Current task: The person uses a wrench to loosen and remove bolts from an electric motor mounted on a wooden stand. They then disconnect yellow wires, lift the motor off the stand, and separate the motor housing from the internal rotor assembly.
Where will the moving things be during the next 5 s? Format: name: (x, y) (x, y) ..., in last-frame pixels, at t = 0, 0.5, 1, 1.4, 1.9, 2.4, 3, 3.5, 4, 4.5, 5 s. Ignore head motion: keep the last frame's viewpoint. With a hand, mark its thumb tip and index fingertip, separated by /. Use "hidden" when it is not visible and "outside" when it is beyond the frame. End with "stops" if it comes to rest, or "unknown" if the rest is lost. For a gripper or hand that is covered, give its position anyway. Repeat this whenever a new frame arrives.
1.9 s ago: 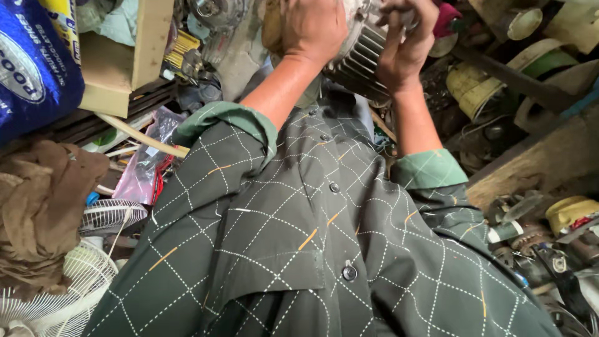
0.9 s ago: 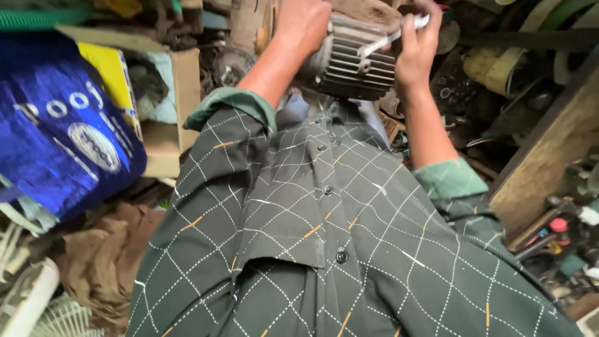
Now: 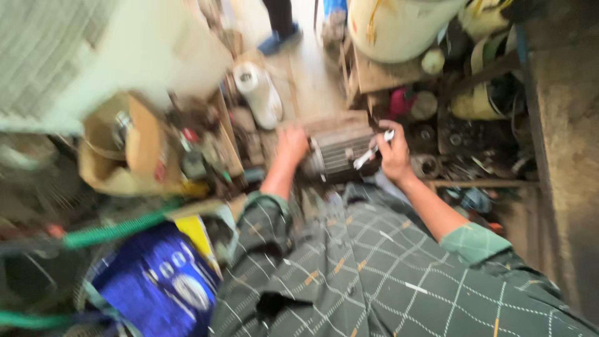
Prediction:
silver open-ended wrench: (373, 150) (372, 149) (373, 153) (384, 156) (391, 158) (390, 157) (391, 158) (390, 160) (391, 154) (406, 162) (450, 188)
left hand: (308, 138)/(305, 135) (312, 148)/(308, 143) (312, 148)/(307, 141) (309, 143)/(309, 137) (313, 152)/(308, 142) (311, 151)/(306, 142) (310, 150)/(304, 143) (308, 152)/(303, 142) (310, 150)/(305, 140) (306, 149)/(301, 141) (298, 148)/(294, 139)
right hand: (379, 137)/(381, 126) (379, 138)/(381, 127) (380, 141)/(383, 131) (391, 143)/(395, 132) (398, 144)/(403, 133) (396, 144)/(401, 132) (398, 146)/(403, 134) (397, 146)/(402, 135) (397, 142)/(402, 130) (418, 153)/(424, 142) (468, 184)/(476, 176)

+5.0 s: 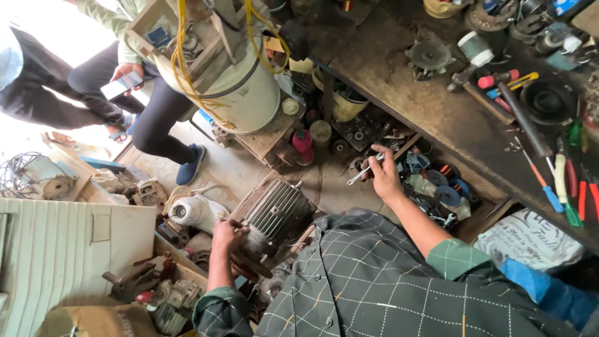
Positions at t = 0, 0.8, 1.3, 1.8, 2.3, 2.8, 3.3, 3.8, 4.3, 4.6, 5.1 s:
silver open-ended wrench: (365, 169) (425, 165) (431, 159) (428, 164) (428, 167) (427, 167) (427, 166) (433, 164) (416, 168) (405, 176) (397, 186)
right hand: (372, 158)/(372, 149) (435, 155)/(438, 146) (437, 149)/(443, 141) (435, 155)/(439, 149) (435, 159)/(439, 151) (435, 156)/(438, 148) (435, 156)/(438, 149) (442, 156)/(444, 146) (423, 157)/(426, 148) (412, 166)/(415, 157) (403, 173)/(406, 166)

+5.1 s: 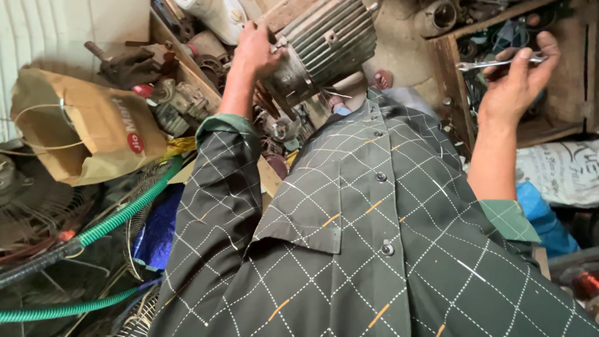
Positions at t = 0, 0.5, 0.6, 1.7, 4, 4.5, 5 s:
silver open-ended wrench: (501, 64) (494, 81) (492, 81) outside hidden hidden hidden
left hand: (279, 49)/(269, 37) (275, 54)/(268, 47) (272, 54)/(266, 49) (460, 80)/(461, 46) unknown
right hand: (528, 48)/(538, 39) (520, 69)/(530, 61) (518, 72)/(529, 63) outside (457, 72)/(447, 58) (435, 83)/(420, 69) unknown

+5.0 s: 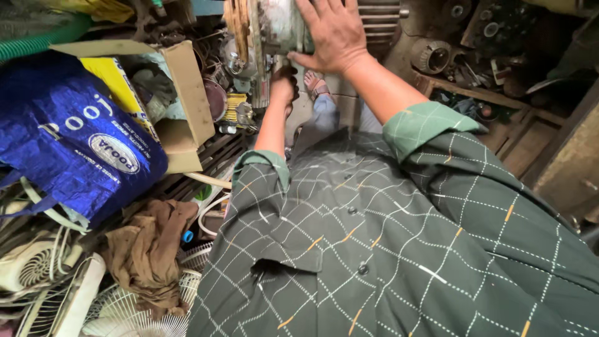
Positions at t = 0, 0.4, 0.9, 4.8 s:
left hand: (292, 60)/(300, 64) (282, 62)/(293, 76) (287, 77)/(293, 71) (307, 117)/(301, 113)

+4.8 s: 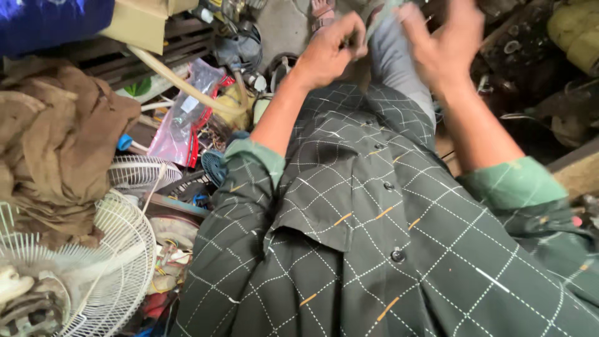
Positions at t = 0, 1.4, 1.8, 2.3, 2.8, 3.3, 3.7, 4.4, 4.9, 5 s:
left hand: (363, 48)/(358, 39) outside outside outside outside outside outside outside outside outside
right hand: (419, 13)/outside outside outside outside outside outside outside outside outside outside

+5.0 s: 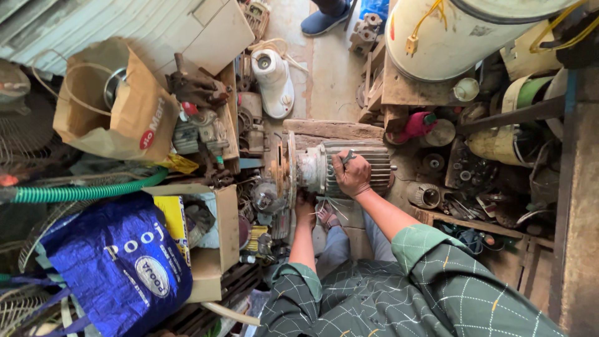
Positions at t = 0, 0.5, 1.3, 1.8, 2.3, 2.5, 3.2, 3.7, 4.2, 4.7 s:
silver open-ended wrench: (347, 158) (347, 159) (346, 160) (345, 162) (353, 153) (384, 169) (565, 332) (574, 326) (582, 325) (582, 325)
left hand: (316, 185)/(310, 180) (316, 188)/(312, 185) (314, 190)/(313, 188) (314, 187)/(310, 184) (316, 185)/(317, 177) (315, 185)/(313, 176) (303, 185)/(308, 181) (298, 181)/(305, 179) (310, 183)/(303, 175) (308, 183)/(300, 174)
right hand: (333, 157)/(337, 161) (333, 157)/(338, 163) (332, 158)/(337, 163) (333, 158)/(337, 164) (339, 152)/(339, 157) (375, 165)/(370, 176) (563, 322)/(570, 328) (562, 324)/(580, 330) (453, 304)/(460, 297) (456, 297)/(464, 290)

